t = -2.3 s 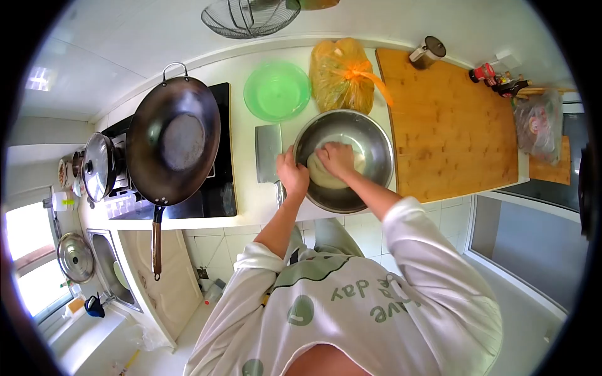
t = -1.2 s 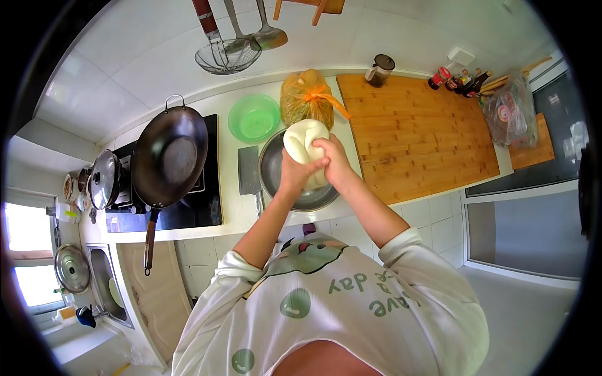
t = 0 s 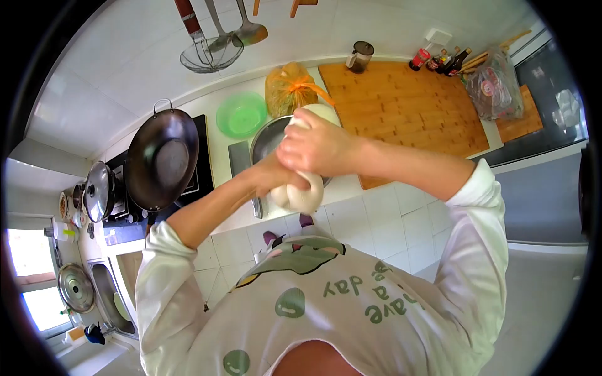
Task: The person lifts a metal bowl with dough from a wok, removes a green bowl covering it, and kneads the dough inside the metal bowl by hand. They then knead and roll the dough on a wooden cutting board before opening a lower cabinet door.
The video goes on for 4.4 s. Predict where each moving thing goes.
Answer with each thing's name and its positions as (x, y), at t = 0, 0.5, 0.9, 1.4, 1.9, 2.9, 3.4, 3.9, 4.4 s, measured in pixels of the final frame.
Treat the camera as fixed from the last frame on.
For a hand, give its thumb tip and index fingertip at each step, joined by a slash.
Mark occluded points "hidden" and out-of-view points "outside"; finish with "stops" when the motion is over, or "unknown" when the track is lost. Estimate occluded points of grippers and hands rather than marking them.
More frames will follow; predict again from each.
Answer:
large white dough ball: (303, 179) (296, 175) (294, 173) (313, 162) (339, 134) (334, 145) (239, 171) (184, 209) (202, 204)
small white dough piece: hidden hidden hidden hidden (276, 142) (291, 154) (286, 155) (286, 155) hidden
green plastic bowl: (242, 115) (242, 115) (242, 115) (242, 115) (242, 115) (242, 115) (242, 115) (242, 113) (282, 140)
left hand: (307, 187)/(319, 161) (309, 172)/(318, 150) (304, 165)/(313, 152) (289, 147)/(294, 135) (282, 127)/(262, 119) (309, 154)/(307, 145) (221, 171)/(232, 157) (160, 223)/(179, 191) (179, 198)/(203, 185)
right hand: (297, 157)/(294, 158) (303, 154)/(296, 145) (302, 153)/(282, 143) (300, 158)/(295, 149) (351, 114)/(338, 116) (341, 135)/(338, 130) (261, 102)/(262, 95) (252, 93)/(255, 92) (304, 170)/(299, 169)

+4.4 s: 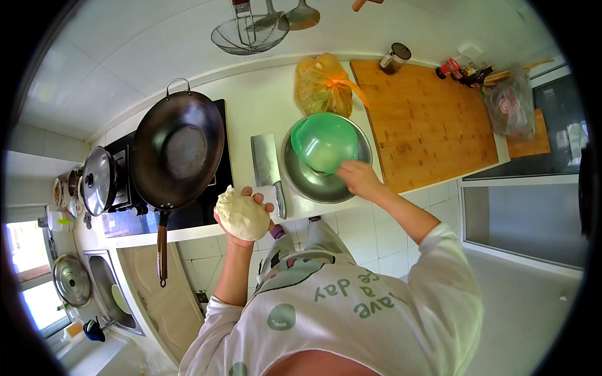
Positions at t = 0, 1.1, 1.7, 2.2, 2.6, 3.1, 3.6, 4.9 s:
large white dough ball: (242, 215) (379, 211) (496, 217) (505, 171) (474, 153) (469, 134) (463, 124) (459, 115)
green plastic bowl: (325, 142) (315, 155) stops
left hand: (212, 206)/(243, 193) (360, 192)/(375, 179) (493, 207)/(486, 192) (508, 172)/(500, 154) (467, 146)/(464, 154) (476, 124)/(473, 125) (463, 107)/(460, 110) (458, 103)/(456, 107)
right hand: (347, 178)/(343, 176) (392, 212)/(393, 184) (508, 227)/(510, 200) (508, 167)/(506, 155) (481, 145)/(474, 146) (475, 138)/(468, 129) (469, 124)/(466, 122) (463, 116)/(461, 110)

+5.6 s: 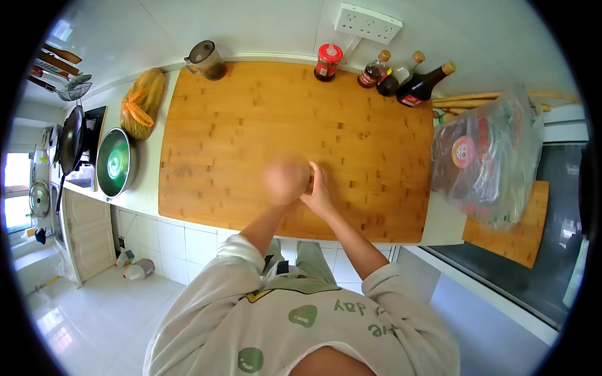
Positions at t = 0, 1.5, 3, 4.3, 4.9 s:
large white dough ball: (292, 181) (291, 183) (303, 155) (304, 169) (288, 162)
left hand: (292, 161)/(289, 162) (301, 163)/(295, 164) (315, 134)/(312, 140) (306, 152)/(300, 153) (294, 131)/(293, 139)
right hand: (294, 191)/(306, 162) (304, 189)/(299, 174) (325, 133)/(324, 131) (310, 175)/(322, 158) (301, 162)/(299, 139)

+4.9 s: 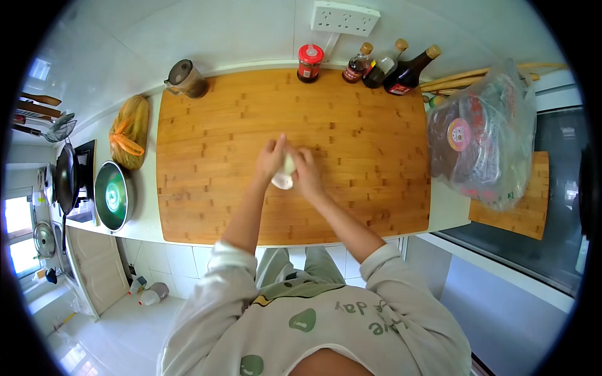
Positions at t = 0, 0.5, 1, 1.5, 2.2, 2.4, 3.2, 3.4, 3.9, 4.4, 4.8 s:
large white dough ball: (284, 172) (287, 155) (287, 141) (299, 186) (281, 166) (283, 159) (297, 199) (298, 180) (294, 183) (286, 170) (274, 167)
left hand: (286, 140)/(286, 147) (285, 125)/(287, 132) (292, 119)/(289, 125) (286, 147)/(291, 155) (277, 132)/(284, 140) (274, 142)/(271, 145) (283, 165)/(291, 175) (298, 151)/(295, 156) (299, 158)/(293, 160) (268, 132)/(278, 137) (262, 144)/(274, 144)
right hand: (297, 170)/(291, 148) (299, 151)/(292, 130) (297, 149)/(301, 130) (311, 181)/(304, 173) (293, 163)/(284, 148) (291, 172)/(291, 151) (299, 197)/(291, 182) (316, 179)/(319, 166) (310, 189)/(310, 168) (293, 146)/(298, 133) (277, 143)/(282, 136)

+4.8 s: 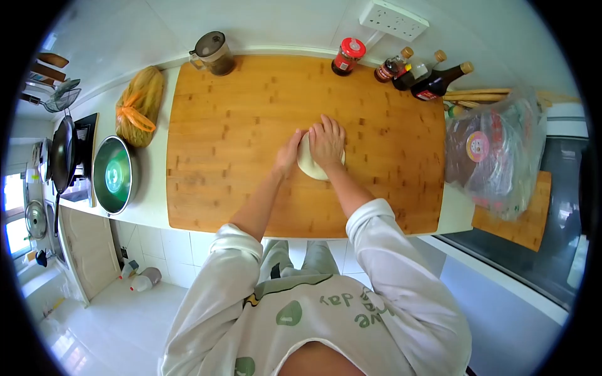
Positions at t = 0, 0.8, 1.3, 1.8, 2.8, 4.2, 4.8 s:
large white dough ball: (318, 157) (319, 176) (313, 180) (328, 160) (314, 171) stops
left hand: (300, 131)/(309, 134) (281, 194)/(286, 199) (297, 180)/(309, 191) (319, 184)/(324, 176) (150, 300)/(140, 289) (127, 266)/(121, 264) (127, 269)/(121, 265)
right hand: (312, 132)/(316, 126) (324, 205)/(321, 196) (327, 198)/(321, 179) (354, 200)/(334, 186) (142, 287)/(142, 286) (120, 262)/(119, 255) (157, 217)/(158, 212)

